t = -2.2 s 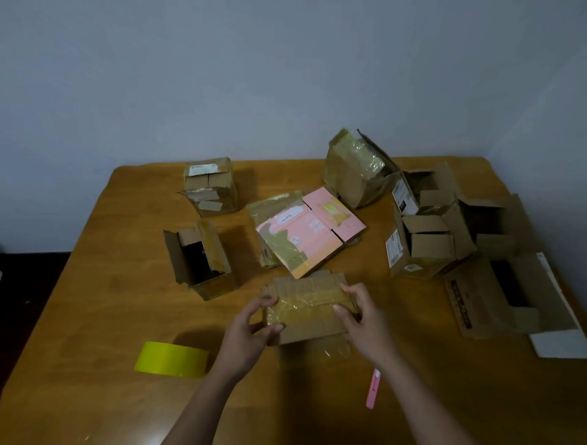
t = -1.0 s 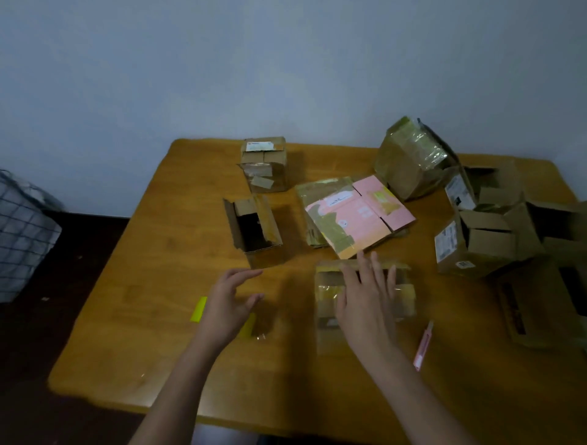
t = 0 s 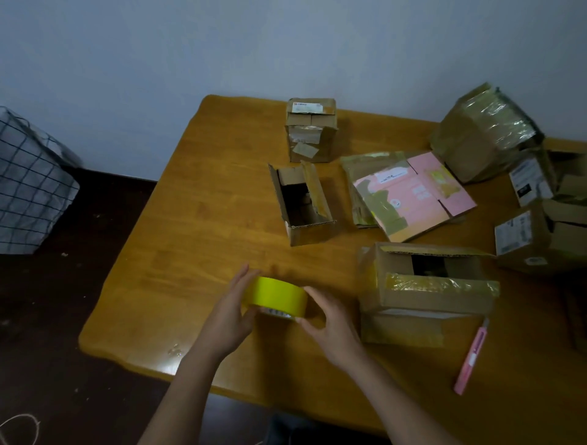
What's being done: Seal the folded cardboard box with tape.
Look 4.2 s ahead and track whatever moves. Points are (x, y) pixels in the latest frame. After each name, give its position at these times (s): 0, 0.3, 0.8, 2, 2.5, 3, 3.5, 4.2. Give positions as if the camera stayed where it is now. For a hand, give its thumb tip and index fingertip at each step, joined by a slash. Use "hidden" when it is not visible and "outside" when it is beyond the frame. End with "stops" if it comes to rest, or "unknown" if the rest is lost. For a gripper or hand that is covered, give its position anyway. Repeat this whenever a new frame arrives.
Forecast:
brown cardboard box with taped flaps: (424, 289) (424, 289) (424, 289) (424, 289) (424, 289) (424, 289) (424, 289) (434, 302)
yellow tape roll: (276, 297) (280, 299) (275, 304) (311, 252) (395, 247) (404, 257) (419, 264) (414, 262)
left hand: (263, 306)/(263, 269) (279, 307)/(288, 271) (277, 318)/(270, 285) (308, 273)/(295, 227) (423, 251)/(420, 202) (439, 267)/(459, 221) (414, 287)/(405, 253) (401, 278)/(405, 247)
right hand: (295, 315)/(300, 282) (298, 317)/(303, 281) (325, 323)/(326, 304) (407, 257)/(406, 256) (473, 264)/(465, 275) (472, 281)/(475, 286) (488, 290)/(487, 292) (483, 300)/(487, 305)

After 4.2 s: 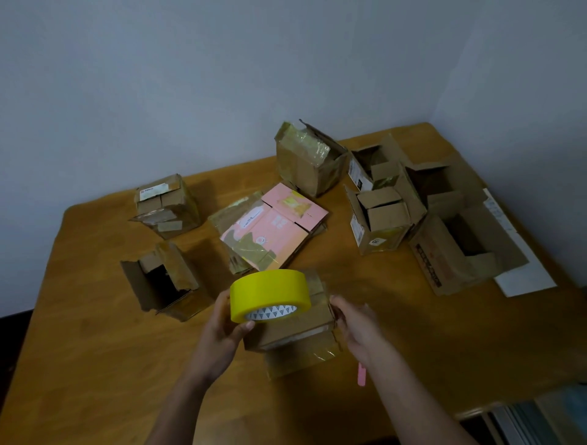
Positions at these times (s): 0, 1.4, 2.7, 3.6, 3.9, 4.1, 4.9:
brown cardboard box with taped flaps: (295, 323) (284, 313) (276, 310) (278, 300) (279, 299) (278, 299) (273, 298)
yellow tape roll: (270, 295) (217, 314) (195, 337) (223, 358) (226, 359) (228, 365) (225, 400)
left hand: (251, 320)/(247, 290) (189, 339)/(178, 304) (198, 340)/(182, 316) (201, 349)/(206, 357) (232, 331)/(229, 322) (235, 338)/(230, 331) (233, 349)/(236, 346)
right hand: (330, 302)/(333, 306) (298, 358)/(302, 290) (226, 346)/(256, 295) (256, 344)/(256, 294) (257, 344)/(256, 295) (257, 346)/(254, 298) (243, 331)/(250, 283)

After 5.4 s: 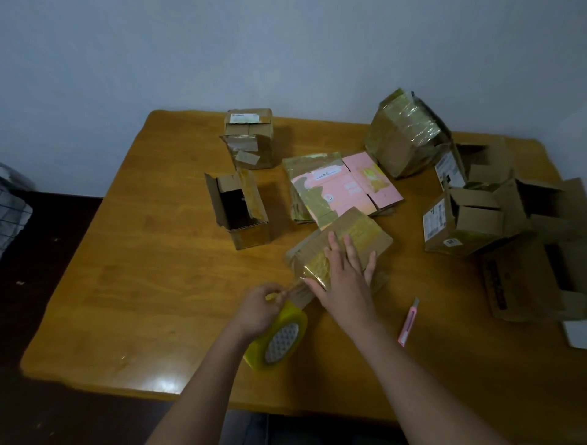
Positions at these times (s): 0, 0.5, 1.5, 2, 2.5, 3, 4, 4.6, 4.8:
yellow tape roll: (277, 337) (281, 323) (281, 321) (279, 321) (278, 322) (277, 323) (267, 328) (257, 334) (254, 322)
pink utility knife: (407, 326) (407, 326) (421, 320) (349, 306) (340, 317) (330, 309) (387, 339) (379, 333) (379, 333)
left hand: (286, 291)/(290, 292) (293, 286)/(295, 287) (296, 282)/(299, 290) (288, 283)/(292, 291) (289, 282)/(291, 290) (287, 282)/(290, 291) (285, 292)/(285, 301) (271, 299)/(273, 310) (264, 316)/(265, 288)
right hand: (303, 277)/(330, 234) (307, 278)/(329, 237) (398, 312)/(405, 306) (318, 288)/(326, 293) (317, 300)/(324, 301) (308, 301)/(315, 299) (391, 337)/(391, 318) (275, 310)/(279, 313) (271, 297)/(273, 304)

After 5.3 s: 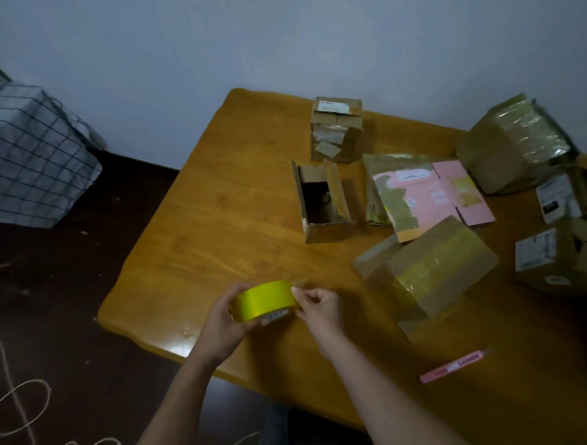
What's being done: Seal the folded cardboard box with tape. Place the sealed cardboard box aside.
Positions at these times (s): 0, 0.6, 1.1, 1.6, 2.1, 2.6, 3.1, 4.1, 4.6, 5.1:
brown cardboard box with taped flaps: (436, 271) (436, 271) (436, 271) (437, 267) (434, 266) (432, 267) (422, 264) (429, 262) (499, 217) (466, 115)
yellow tape roll: (266, 302) (278, 294) (273, 292) (298, 294) stops
left hand: (271, 322)/(262, 287) (293, 307)/(298, 265) (310, 311)/(306, 268) (398, 292)/(416, 266) (397, 289)/(416, 262) (390, 263)/(396, 283) (399, 264)/(378, 234) (414, 240)/(397, 252) (479, 137)/(474, 170) (443, 113)/(432, 96)
right hand: (292, 288)/(295, 298) (310, 294)/(316, 305) (335, 308)/(346, 310) (410, 296)/(417, 276) (396, 300)/(416, 279) (454, 252)/(495, 230) (466, 268)/(464, 265) (480, 241)/(472, 268) outside/(568, 197) (530, 142)/(534, 118)

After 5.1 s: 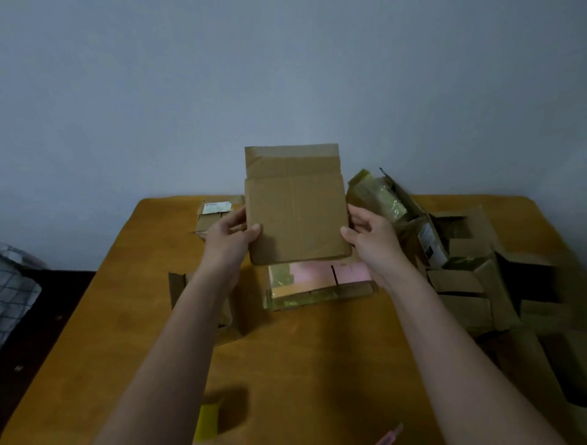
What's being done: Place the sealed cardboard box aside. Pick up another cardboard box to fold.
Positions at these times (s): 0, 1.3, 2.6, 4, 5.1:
brown cardboard box with taped flaps: (296, 211) (296, 196) stops
pink cardboard box: (319, 277) (312, 276) (298, 397) (274, 417) (286, 410)
left hand: (258, 224)/(252, 208) (288, 274)/(284, 258) (241, 345)/(241, 329) (263, 429)/(270, 412) (262, 420)/(254, 377)
right hand: (342, 230)/(346, 205) (331, 284)/(330, 259) (357, 352)/(361, 373) (316, 427)/(312, 415) (318, 403)/(324, 395)

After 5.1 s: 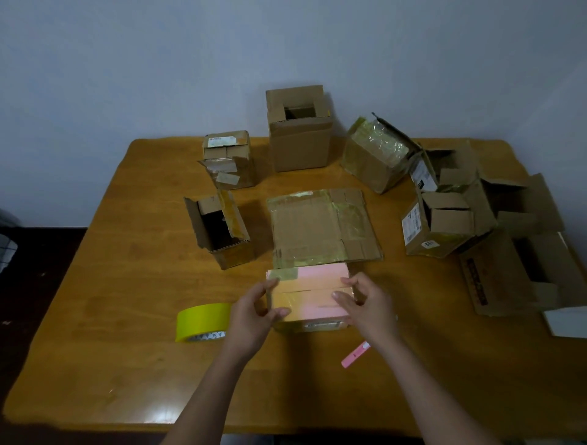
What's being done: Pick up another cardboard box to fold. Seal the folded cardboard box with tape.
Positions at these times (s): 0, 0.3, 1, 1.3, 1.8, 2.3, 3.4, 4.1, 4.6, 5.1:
yellow tape roll: (205, 322) (205, 322) (205, 322) (205, 322) (206, 324) (202, 324) (173, 341) (175, 339) (167, 333) (177, 307)
pink cardboard box: (310, 294) (308, 300) (306, 308) stops
left hand: (287, 307)/(276, 277) (285, 312)/(278, 281) (283, 323)/(275, 298) (275, 318)/(272, 292) (209, 333)/(197, 303) (209, 331)/(204, 295) (165, 355)/(157, 322) (167, 350)/(158, 314) (177, 353)/(166, 325) (181, 336)/(172, 308)
right hand: (334, 291)/(339, 285) (334, 301)/(338, 295) (335, 299)/(330, 289) (334, 294)/(335, 273) (252, 328)/(241, 308) (227, 330)/(226, 295) (227, 331)/(231, 326) (228, 329)/(232, 323) (213, 312)/(225, 304) (241, 267)/(240, 265)

